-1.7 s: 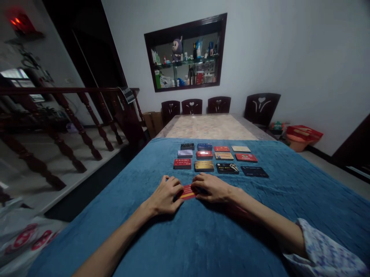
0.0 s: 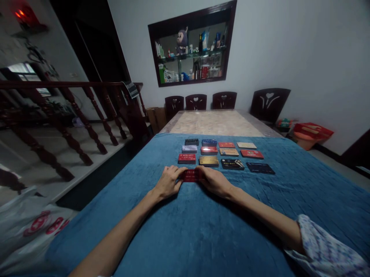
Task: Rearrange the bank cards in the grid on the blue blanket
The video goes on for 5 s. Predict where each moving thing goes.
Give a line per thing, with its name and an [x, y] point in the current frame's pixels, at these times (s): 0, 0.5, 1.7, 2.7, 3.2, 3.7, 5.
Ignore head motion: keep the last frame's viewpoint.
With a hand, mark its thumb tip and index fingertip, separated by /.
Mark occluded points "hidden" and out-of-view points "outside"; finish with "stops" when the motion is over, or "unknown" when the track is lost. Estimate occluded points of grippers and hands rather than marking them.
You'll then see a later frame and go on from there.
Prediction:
red bank card with gold stripe: [190, 175] [190, 175] [188, 168] [187, 157] stops
left hand: [180, 180]/[188, 170] [181, 181]/[187, 169] [178, 174]/[185, 164] [180, 161]/[184, 158] [180, 161]/[183, 160] [179, 163]/[183, 153] [225, 193]/[232, 190]
right hand: [201, 179]/[194, 171] [201, 182]/[192, 168] [196, 175]/[194, 165] [194, 162]/[194, 159] [194, 164]/[194, 160] [195, 165]/[193, 157] [244, 189]/[239, 190]

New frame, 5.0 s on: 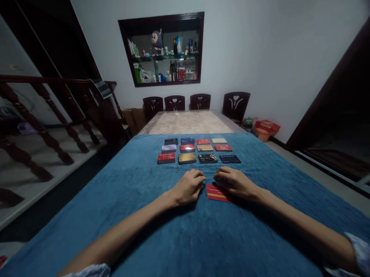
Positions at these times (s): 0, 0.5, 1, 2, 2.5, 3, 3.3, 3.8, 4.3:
red bank card with gold stripe: [218, 193] [218, 194] [220, 191] [218, 190] [217, 189] [216, 182] [216, 182] [215, 180] [213, 181]
left hand: [202, 186]/[208, 182] [209, 200]/[213, 195] [211, 196]/[213, 193] [209, 187]/[212, 189] [207, 185]/[212, 187] [205, 183]/[212, 179] [205, 186]/[211, 176] [203, 185]/[209, 171] [204, 188]/[208, 173]
right hand: [218, 180]/[214, 181] [225, 198]/[222, 193] [228, 199]/[225, 195] [228, 189]/[223, 191] [228, 186]/[222, 188] [226, 183]/[217, 177] [224, 185]/[215, 174] [224, 187]/[217, 171] [222, 187]/[214, 171]

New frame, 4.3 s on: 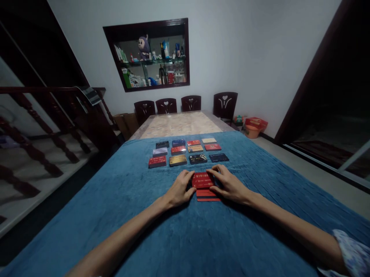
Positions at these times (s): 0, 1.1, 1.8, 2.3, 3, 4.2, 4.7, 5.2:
red bank card with gold stripe: [202, 181] [185, 157] [178, 150] stops
left hand: [194, 188]/[198, 173] [177, 164]/[180, 157] [173, 156]/[175, 152] [171, 154]/[174, 151] [173, 154]/[175, 151] [177, 162]/[182, 162] [189, 176]/[194, 175] [195, 193]/[199, 189]
right hand: [211, 186]/[204, 171] [191, 164]/[190, 155] [185, 155]/[186, 151] [184, 153]/[184, 149] [185, 153]/[184, 152] [196, 150]/[195, 153] [207, 168]/[205, 170] [215, 188]/[214, 186]

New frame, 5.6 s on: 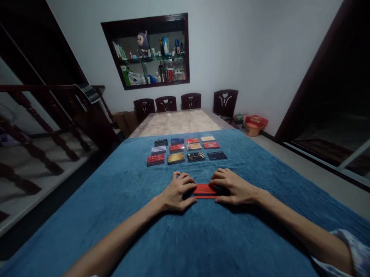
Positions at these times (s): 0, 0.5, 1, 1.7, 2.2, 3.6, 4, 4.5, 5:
red bank card with black stripe: [205, 191] [203, 186] [201, 181] [200, 179] [201, 177] [200, 178] [197, 174] [185, 160] [179, 150]
left hand: [196, 201]/[198, 189] [195, 189]/[197, 190] [192, 180]/[193, 188] [190, 179]/[197, 173] [191, 184]/[196, 172] [192, 186]/[194, 175] [188, 181]/[191, 172] [177, 166]/[182, 157] [172, 156]/[175, 151]
right hand: [213, 201]/[210, 189] [213, 188]/[211, 189] [211, 179]/[210, 185] [211, 177]/[205, 174] [211, 180]/[206, 171] [208, 184]/[203, 174] [204, 180]/[200, 171] [193, 165]/[193, 160] [187, 155]/[187, 152]

